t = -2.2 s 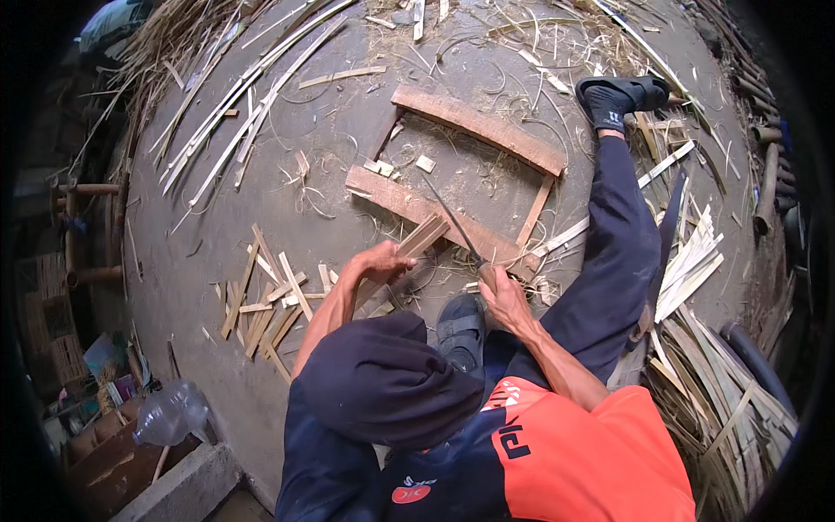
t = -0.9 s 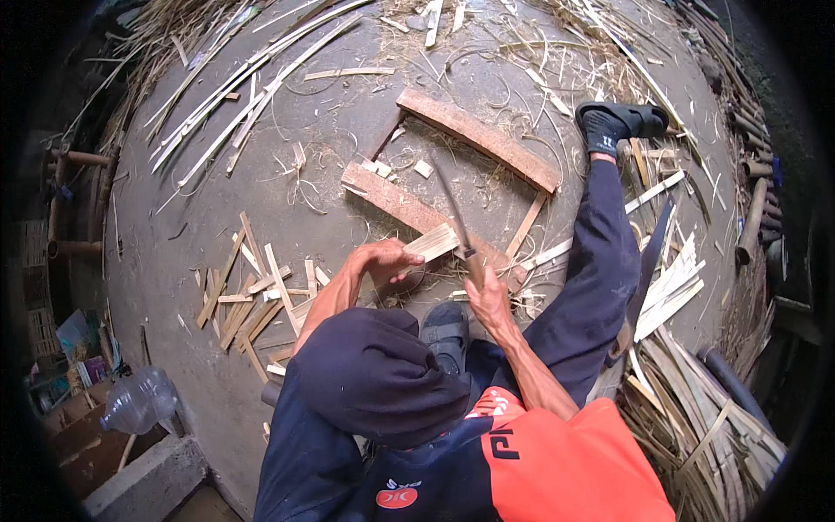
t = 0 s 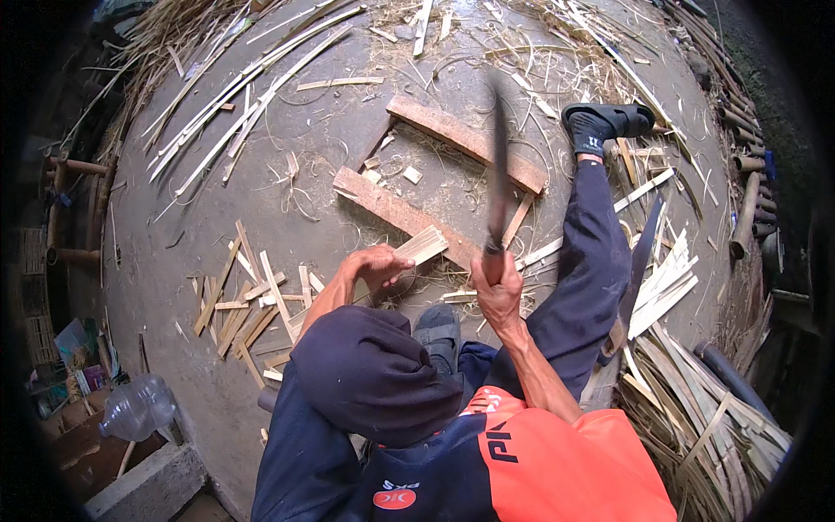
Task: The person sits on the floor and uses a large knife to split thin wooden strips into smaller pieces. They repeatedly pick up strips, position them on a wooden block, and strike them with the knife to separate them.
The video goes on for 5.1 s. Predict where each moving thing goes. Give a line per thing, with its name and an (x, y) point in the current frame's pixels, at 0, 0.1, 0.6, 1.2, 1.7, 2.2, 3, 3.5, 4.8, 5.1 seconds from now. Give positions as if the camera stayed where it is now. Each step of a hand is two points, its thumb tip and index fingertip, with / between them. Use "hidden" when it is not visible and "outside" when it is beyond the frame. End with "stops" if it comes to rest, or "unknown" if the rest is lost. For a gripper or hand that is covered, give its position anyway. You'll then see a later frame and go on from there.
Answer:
large knife with wooden handle: (497, 196) (470, 255) (447, 242) (463, 238) (427, 218) hidden hidden (449, 241) (464, 267) (464, 267)
bundle of flat bamboo slats: (408, 254) (408, 254) (408, 253) (407, 257) (178, 338) (241, 354) (337, 386) hidden hidden hidden
left hand: (412, 264)/(401, 275) (412, 267)/(399, 277) (413, 263)/(399, 273) (412, 266)/(401, 272) (209, 298)/(222, 287) (275, 286)/(275, 286) (365, 350)/(345, 346) (356, 349)/(340, 335) (431, 225)/(421, 214) (446, 226)/(434, 213)
right hand: (474, 264)/(486, 260) (466, 281)/(478, 274) (463, 292)/(475, 289) (473, 294)/(483, 280) (480, 297)/(487, 275) (500, 272)/(495, 261) (506, 281)/(505, 265) (474, 304)/(481, 284) (623, 271)/(631, 274) (562, 238)/(566, 241)

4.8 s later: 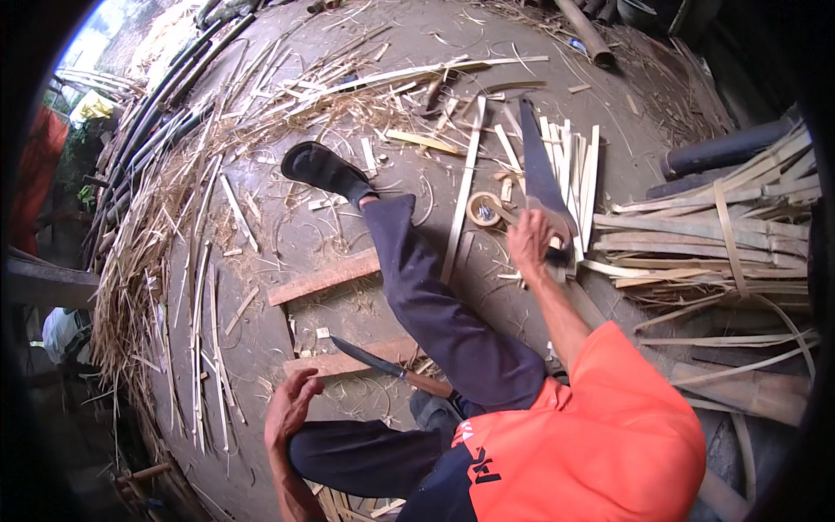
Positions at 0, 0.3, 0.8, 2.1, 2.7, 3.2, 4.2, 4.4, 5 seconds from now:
hand saw: (543, 183) (543, 183) (543, 183) (543, 183) (586, 69) (310, 322) (353, 374) (347, 377) (306, 377)
long pale bamboo strip: (465, 187) (465, 187) (474, 146) (338, 281) (323, 293) (304, 291) (303, 283) stops
left hand: (315, 381)/(315, 373) (320, 375)/(319, 367) (312, 380)/(313, 373) (336, 388)/(342, 393) (329, 380)/(330, 378) (314, 373)/(319, 372) (317, 377)/(327, 382) (320, 380)/(327, 382) (317, 374)/(327, 378)
right hand: (514, 224)/(524, 216) (456, 251)/(465, 247) (457, 225)/(463, 223) (558, 263)/(552, 247) (605, 140)/(614, 130) (365, 378)/(339, 344) (401, 395)/(373, 381) (392, 395)/(365, 382) (349, 391)/(326, 375)

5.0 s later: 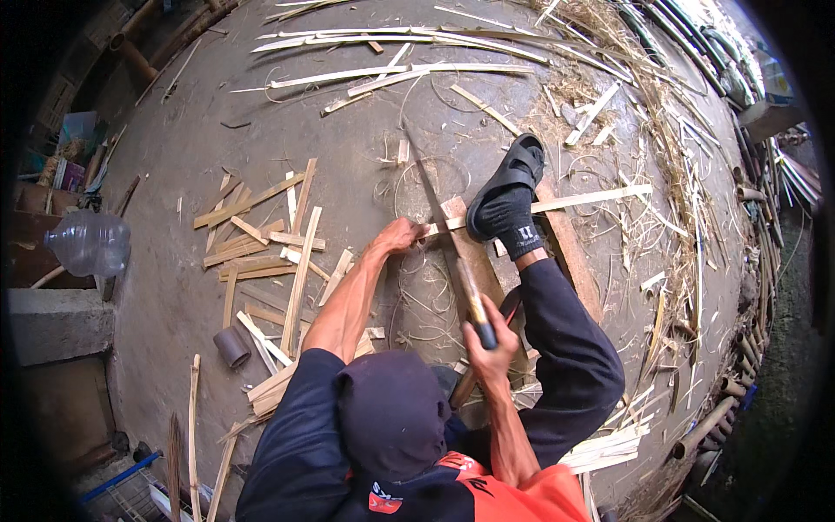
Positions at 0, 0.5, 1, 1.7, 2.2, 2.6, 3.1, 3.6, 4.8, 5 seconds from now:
hand saw: (450, 241) (750, 314) hidden hidden (645, 418) stops
long pale bamboo strip: (538, 207) (556, 202) (556, 202) (556, 202) (556, 202) (536, 216) (494, 248) (489, 249) (521, 200) (550, 221)
short tan bamboo slat: hidden hidden (223, 230) (303, 291) (574, 214) (742, 431) (427, 230) (436, 244) (393, 194) (407, 215)
left hand: (425, 228)/(418, 238) (434, 237)/(427, 234) (255, 237)/(241, 221) (308, 317)/(296, 307) (472, 194)/(453, 186) (445, 226)/(444, 225) (377, 233)/(374, 226) (386, 238)/(379, 237) (295, 197)/(286, 178) (280, 209)/(268, 187)
right hand: (472, 331)/(490, 299) (692, 435)/(699, 424) (610, 424)/(626, 414) (627, 405)/(641, 396) (530, 301)/(563, 267) (666, 470)/(709, 443) (480, 257)/(467, 232) (471, 257)/(462, 238) (510, 235)/(479, 197) (536, 267)/(514, 216)

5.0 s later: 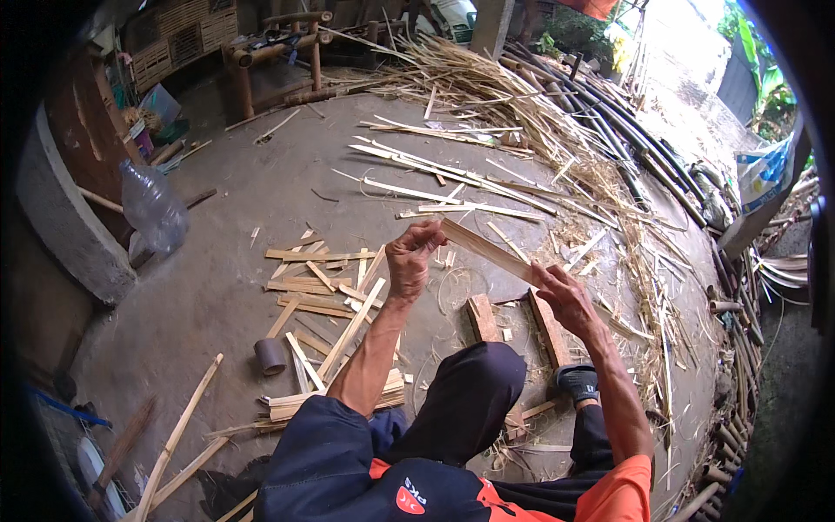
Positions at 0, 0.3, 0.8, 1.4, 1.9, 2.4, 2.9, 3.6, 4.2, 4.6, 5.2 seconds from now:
long pale bamboo strip: (548, 281) (569, 244) (650, 237) (546, 294) (547, 303) (545, 305) (538, 316) (629, 438) stops
short tan bamboo slat: (493, 252) (538, 188) (631, 261) (482, 259) (511, 261) (488, 263) (548, 306) (369, 301) (306, 295) (316, 305) (313, 307)
left hand: (439, 233)/(437, 222) (462, 128)/(463, 121) (593, 276)/(581, 276) (543, 300)/(531, 290) (500, 254)/(499, 239) (531, 294)/(520, 287) (534, 295)/(532, 304) (331, 320)/(325, 318) (328, 320)/(319, 322) (345, 317)/(343, 319) (347, 316)/(347, 318)
right hand: (541, 293)/(534, 261) (570, 243)/(567, 231) (672, 229)/(671, 227) (554, 301)/(556, 290) (552, 307)/(554, 303) (548, 307)/(552, 305) (551, 312)/(538, 314) (579, 398)/(584, 403) (617, 427)/(623, 434) stops

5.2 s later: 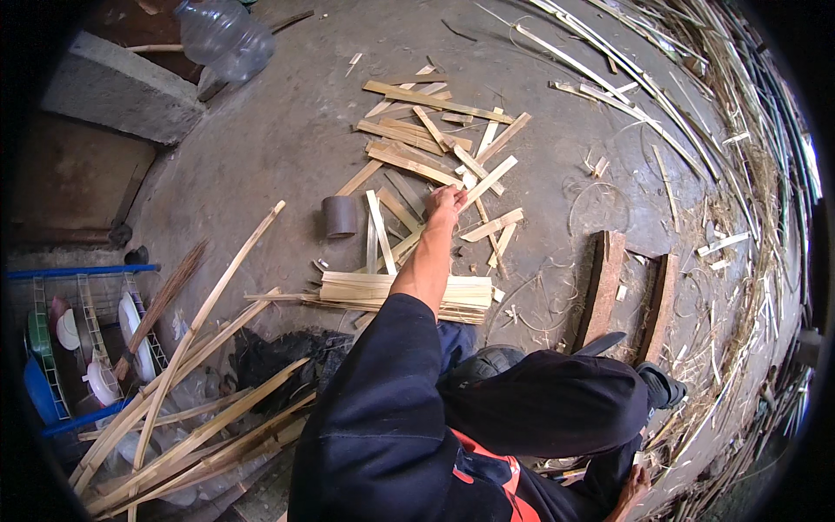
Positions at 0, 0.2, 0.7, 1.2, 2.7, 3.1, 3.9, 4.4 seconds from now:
large knife with wooden handle: (600, 346) (600, 346) (600, 346) (600, 346) (619, 305) (686, 345) (600, 291) (597, 362)
long pale bamboo strip: (639, 465) (649, 436) (669, 281) (629, 301) (652, 280) (656, 297) (633, 295) (590, 209)
left hand: (453, 184)/(452, 185) (455, 189)/(452, 192) (629, 344)/(648, 311) (622, 307)/(633, 298) (618, 286)/(615, 287) (610, 328)/(602, 332) (578, 325)/(568, 320) (605, 253)/(607, 245)
right hand: (639, 465)/(635, 471) (637, 467)/(637, 470) (665, 282)/(668, 276) (681, 275)/(676, 278) (611, 347)/(614, 342) (685, 350)/(679, 348) (626, 333)/(625, 335) (596, 371)/(624, 359)

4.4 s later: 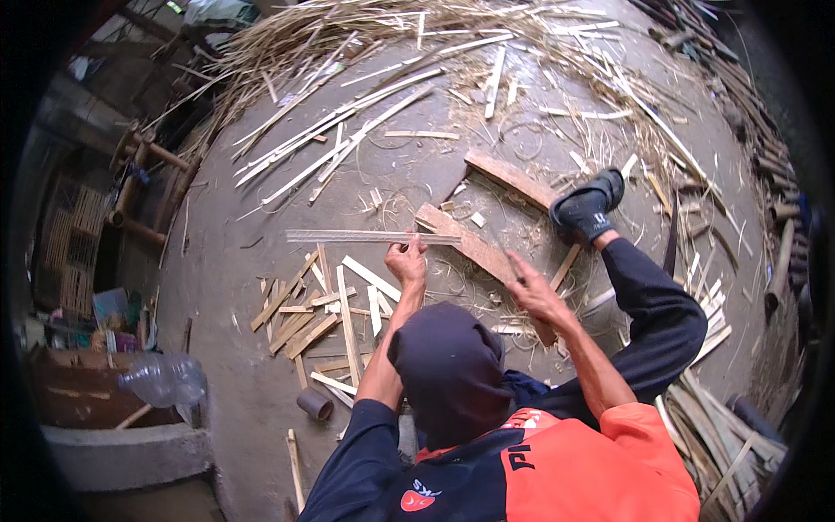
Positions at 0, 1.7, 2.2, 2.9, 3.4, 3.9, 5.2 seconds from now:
large knife with wooden handle: (517, 270) (482, 277) (484, 269) (482, 272) (500, 268) (496, 270) (484, 272)
long pale bamboo strip: (374, 238) (399, 279) (402, 276) (410, 280) (405, 271) (395, 266) (386, 244)
left hand: (416, 235)/(412, 231) (400, 277)/(396, 277) (406, 275)/(404, 274) (410, 282)/(409, 281) (399, 270)/(398, 270) (386, 266)/(385, 265) (387, 235)/(383, 239)
right hand: (508, 280)/(511, 247) (484, 292)/(489, 290) (489, 286)/(492, 283) (489, 288)/(494, 284) (498, 286)/(500, 280) (500, 285)/(503, 279) (486, 295)/(497, 292)

